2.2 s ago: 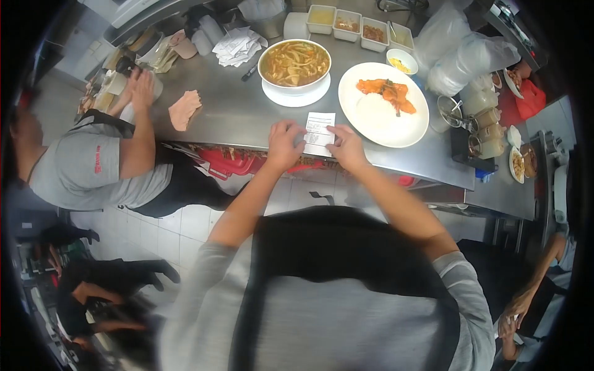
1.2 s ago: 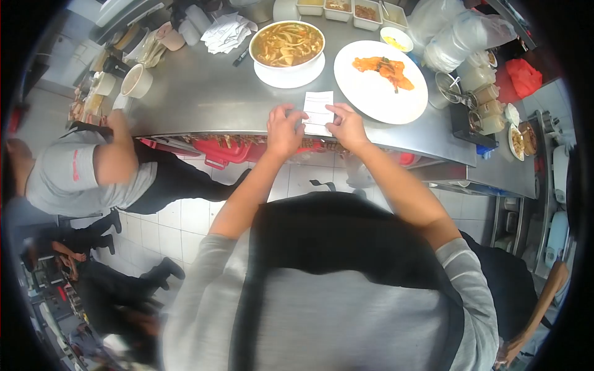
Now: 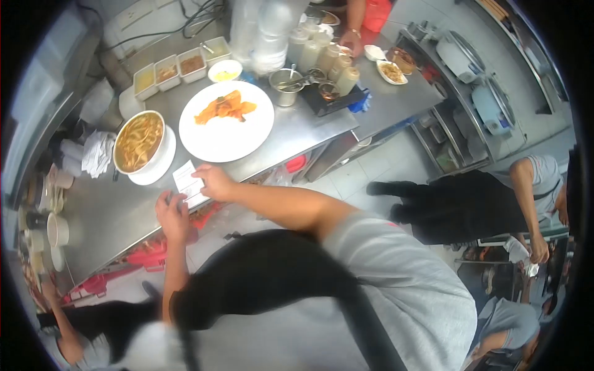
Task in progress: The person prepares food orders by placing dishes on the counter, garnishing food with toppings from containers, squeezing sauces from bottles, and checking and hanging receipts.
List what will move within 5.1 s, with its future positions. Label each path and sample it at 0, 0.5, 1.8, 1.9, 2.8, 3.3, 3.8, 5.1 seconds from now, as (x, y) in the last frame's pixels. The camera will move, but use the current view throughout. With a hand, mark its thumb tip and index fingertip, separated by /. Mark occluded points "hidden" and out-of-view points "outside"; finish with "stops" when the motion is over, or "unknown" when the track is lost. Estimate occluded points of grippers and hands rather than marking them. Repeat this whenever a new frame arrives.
white paper receipt: (189, 184) (189, 183) (81, 147) hidden hidden hidden hidden hidden
left hand: (183, 206)/(183, 197) (183, 206)/(178, 201) (76, 142)/(71, 140) (93, 152)/(88, 147) (115, 206)/(100, 201) (115, 204)/(98, 200) (116, 202)/(97, 198) (116, 207)/(96, 206)
right hand: (204, 189)/(193, 175) (205, 188)/(195, 176) (198, 150)/(187, 143) (188, 127)/(176, 122) (192, 62)/(192, 60) (129, 127)/(124, 129) (199, 52)/(201, 52) (215, 70)/(218, 66)

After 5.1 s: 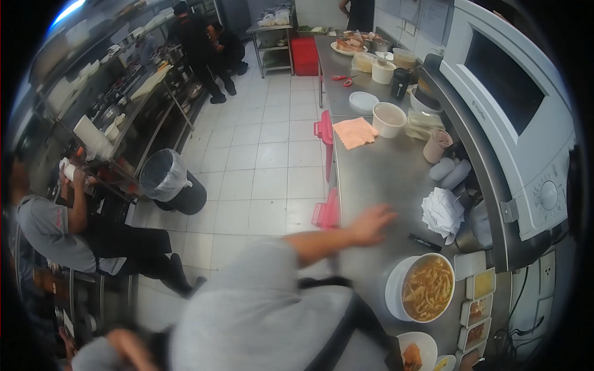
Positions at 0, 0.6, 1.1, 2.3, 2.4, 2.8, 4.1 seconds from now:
right hand: (456, 350)/(459, 351) (475, 324)/(476, 320) (437, 292)/(436, 289) (478, 323)/(480, 320) (473, 319)/(474, 320) (477, 323)/(476, 322) (452, 370)/(456, 365)

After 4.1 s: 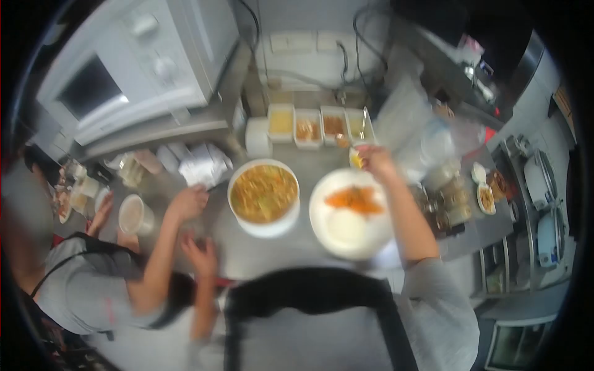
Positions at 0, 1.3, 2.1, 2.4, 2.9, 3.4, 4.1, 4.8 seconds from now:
large white plate with rice and orange food: (353, 213) (353, 215) (413, 274) (455, 288) (482, 257) (481, 230) (485, 212) (485, 212)
small white bowl of rice: (479, 173) (479, 173) (479, 173) (479, 173) (479, 173) (479, 173) (479, 173) (469, 149)
bamboo steamer of meat on a saucer: (498, 185) (498, 185) (498, 185) (498, 185) (498, 185) (498, 185) (498, 185) (483, 154)
right hand: (361, 153)/(357, 149) (369, 244)/(358, 245) (417, 310)/(413, 301) (450, 320)/(446, 312) (473, 282)/(470, 276) (486, 248)/(479, 246) (500, 203)/(498, 199) (485, 168)/(482, 164)

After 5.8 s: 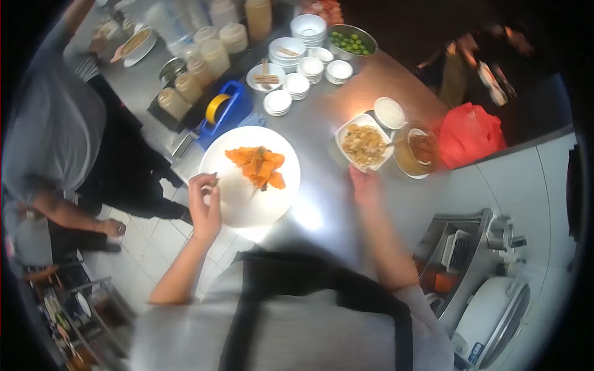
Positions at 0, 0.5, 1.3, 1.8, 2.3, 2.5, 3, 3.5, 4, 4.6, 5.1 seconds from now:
wooden clothespin: (213, 178) (202, 184) (154, 173) (145, 187) (140, 90) (149, 64) hidden hidden hidden hidden hidden
bunch of wooden clothespins: (266, 77) (266, 77) (269, 55) (295, 46) (307, 38) (292, 26) (158, 70) (170, 60) stops
wooden clothespin: hidden hidden hidden hidden hidden hidden hidden hidden hidden (125, 98) (96, 105)
left hand: (215, 189)/(214, 179) (202, 195)/(203, 190) (151, 180)/(154, 177) (143, 195)/(143, 192) (135, 96)/(137, 92) (146, 70)/(142, 61) (119, 115)/(114, 115) (119, 104)/(121, 105) (124, 93)/(130, 92) (127, 100)/(130, 99) (98, 109)/(101, 109)
right hand: (366, 168)/(364, 162) (322, 135)/(322, 131) (257, 66)/(263, 53) (288, 49)/(286, 45) (284, 39)/(286, 36) (256, 33)/(260, 26) (130, 78)/(129, 74) (112, 101)/(109, 96) (116, 99)/(111, 98) (114, 99)/(110, 99) (95, 105)/(97, 105)

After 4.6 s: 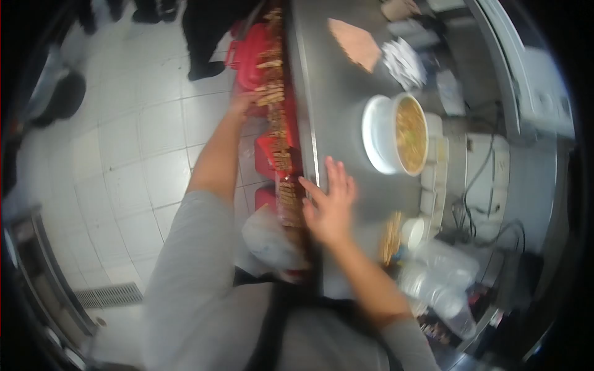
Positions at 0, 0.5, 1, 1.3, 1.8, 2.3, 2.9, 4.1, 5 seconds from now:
square white dish of fried food: (379, 337) (379, 337) (379, 337) (379, 337) (379, 337) (381, 336) (393, 325) stops
wooden clothespin: (264, 96) (311, 245) (359, 362) outside outside outside outside outside hidden
left hand: (258, 94)/(259, 93) (286, 219)/(282, 205) outside outside (377, 337)/(382, 330) (379, 333)/(380, 329) (395, 335)/(394, 331) (299, 364)/(299, 353) (314, 361)/(325, 342)
right hand: (310, 201)/(303, 181) (327, 275)/(320, 265) outside (364, 368)/(368, 368) (370, 357)/(368, 353) (380, 344)/(381, 342) (361, 357)/(362, 353) outside (510, 356)/(519, 346)

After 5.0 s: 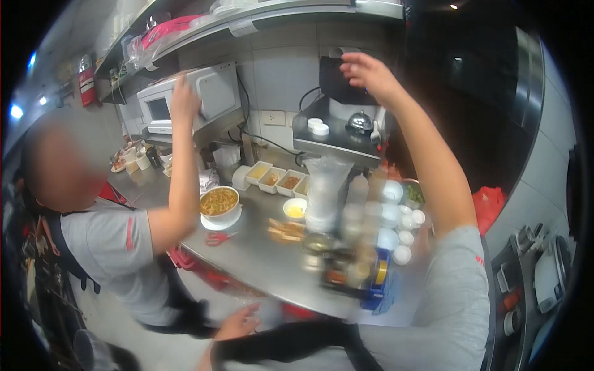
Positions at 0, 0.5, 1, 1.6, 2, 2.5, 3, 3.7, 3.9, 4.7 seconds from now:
white paper receipt: (345, 53) (334, 51) (258, 123) (231, 70) (241, 62) (224, 46) (225, 34) hidden hidden hidden
white paper receipt: (243, 28) (243, 28) (243, 28) (243, 28) (243, 28) (243, 28) (242, 27) (287, 55) (240, 157) (251, 244)
left hand: (259, 322)/(257, 305) (244, 320)/(240, 308) (235, 126)/(239, 113) (165, 76)/(166, 72) (164, 69)/(162, 65) (193, 56)/(195, 43) (206, 49)/(205, 33) (241, 44)/(234, 24) (223, 90)/(209, 69) (240, 252)/(242, 244)
right hand: (350, 68)/(342, 59) (340, 42)/(336, 27) (253, 113)/(242, 110) (210, 78)/(203, 76) (221, 68)/(217, 67) (212, 50)/(214, 42) (235, 35)/(240, 29) (283, 68)/(279, 50) (244, 163)/(242, 149) (258, 248)/(257, 241)

